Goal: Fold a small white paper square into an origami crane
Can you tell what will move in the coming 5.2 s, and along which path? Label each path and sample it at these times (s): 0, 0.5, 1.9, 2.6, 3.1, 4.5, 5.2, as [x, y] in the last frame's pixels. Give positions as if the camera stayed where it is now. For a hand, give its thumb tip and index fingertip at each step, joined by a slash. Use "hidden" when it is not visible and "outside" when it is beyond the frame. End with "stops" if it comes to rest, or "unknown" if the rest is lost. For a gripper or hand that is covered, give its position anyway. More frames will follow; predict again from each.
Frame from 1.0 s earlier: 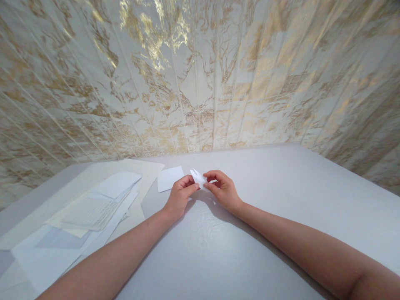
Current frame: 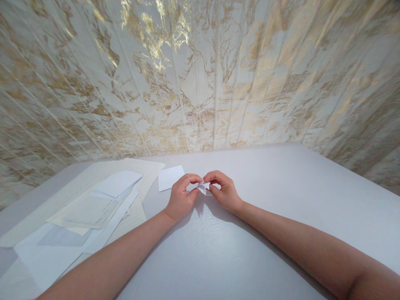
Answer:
left hand: [199, 189]/[203, 183] [201, 185]/[198, 179] [203, 184]/[199, 188] [201, 187]/[199, 191] [200, 188]/[198, 189] [202, 190]/[200, 182] [204, 189]/[199, 186]
right hand: [207, 185]/[205, 183] [206, 183]/[209, 181] [204, 184]/[204, 182] [201, 187]/[205, 185] [205, 183]/[206, 182] [206, 188]/[205, 193] [205, 186]/[208, 187]

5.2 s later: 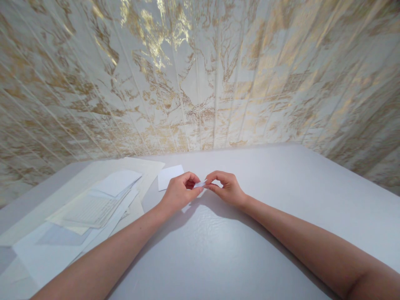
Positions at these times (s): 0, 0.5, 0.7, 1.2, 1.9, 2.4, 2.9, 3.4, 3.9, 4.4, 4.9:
left hand: [203, 189]/[199, 186] [203, 189]/[199, 184] [204, 189]/[199, 183] [200, 186]/[196, 176] [205, 186]/[198, 178] [200, 184]/[193, 181] [201, 184]/[194, 182] [202, 187]/[196, 184] [200, 183]/[198, 182] [200, 186]/[201, 172] [203, 190]/[204, 182]
right hand: [205, 186]/[208, 187] [205, 185]/[210, 176] [206, 182]/[212, 178] [206, 182]/[211, 180] [204, 184]/[207, 185] [206, 177]/[205, 182] [205, 181]/[206, 183] [203, 189]/[202, 187] [205, 181]/[208, 184] [205, 180]/[210, 183] [206, 179]/[211, 184]

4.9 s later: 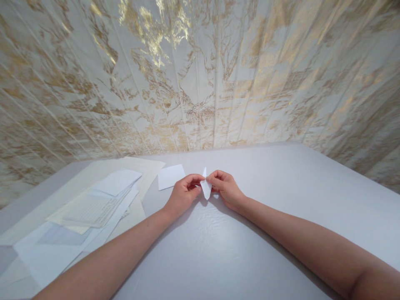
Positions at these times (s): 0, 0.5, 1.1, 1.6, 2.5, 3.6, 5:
left hand: [203, 189]/[205, 181] [198, 182]/[198, 178] [202, 181]/[200, 182] [202, 181]/[199, 185] [203, 184]/[196, 184] [203, 185]/[199, 182] [201, 184]/[196, 188]
right hand: [206, 178]/[212, 183] [204, 186]/[203, 179] [204, 182]/[205, 182] [204, 180]/[208, 184] [203, 182]/[209, 180] [206, 182]/[211, 178] [203, 184]/[209, 180]

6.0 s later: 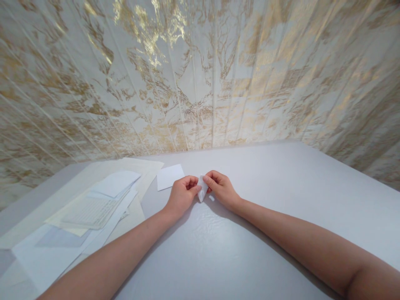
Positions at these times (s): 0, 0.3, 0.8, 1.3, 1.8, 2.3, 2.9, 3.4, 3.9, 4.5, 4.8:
small folded white origami paper: [202, 188] [202, 185] [199, 183] [196, 177] [199, 182] [198, 183] [199, 184] [200, 185] [200, 187] [196, 184] [201, 180]
left hand: [202, 188]/[201, 187] [202, 186]/[202, 187] [200, 184]/[198, 185] [192, 178]/[192, 177] [198, 182]/[197, 182] [200, 181]/[197, 183] [199, 182]/[198, 185] [200, 184]/[201, 186] [200, 181]/[198, 187] [197, 180]/[194, 169] [196, 183]/[200, 176]
right hand: [202, 179]/[205, 184] [201, 184]/[203, 184] [204, 182]/[204, 182] [205, 184]/[197, 177] [204, 182]/[203, 182] [204, 185]/[202, 187] [202, 184]/[202, 184] [201, 185]/[203, 180] [201, 185]/[204, 181] [203, 187]/[199, 183] [204, 183]/[201, 178]

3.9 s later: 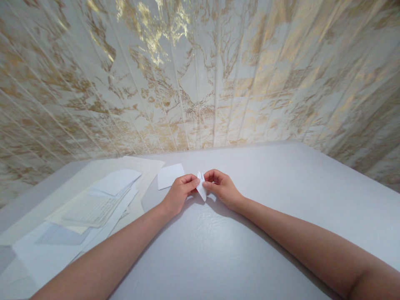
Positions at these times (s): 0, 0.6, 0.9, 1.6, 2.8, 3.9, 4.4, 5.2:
small folded white origami paper: [201, 187] [197, 183] [202, 179] [201, 177] [201, 177] [201, 178] stops
left hand: [202, 181]/[199, 187] [198, 180]/[195, 169] [198, 182]/[201, 175] [199, 182]/[201, 182] [203, 182]/[197, 184] [205, 185]/[201, 180] [205, 183]/[201, 185] [204, 185]/[198, 186]

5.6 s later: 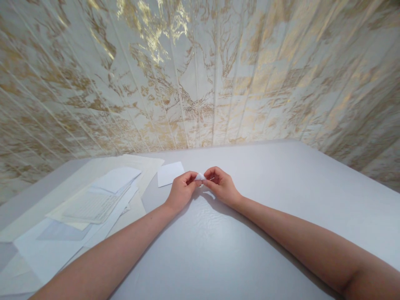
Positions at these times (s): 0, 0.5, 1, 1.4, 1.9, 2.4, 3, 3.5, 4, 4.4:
right hand: [203, 181]/[206, 179] [205, 182]/[206, 180] [204, 179]/[207, 178] [203, 182]/[205, 178] [203, 185]/[205, 175] [205, 183]/[204, 175] [205, 179]/[200, 169] [206, 184]/[201, 161] [206, 183]/[199, 164] [206, 178]/[205, 175]

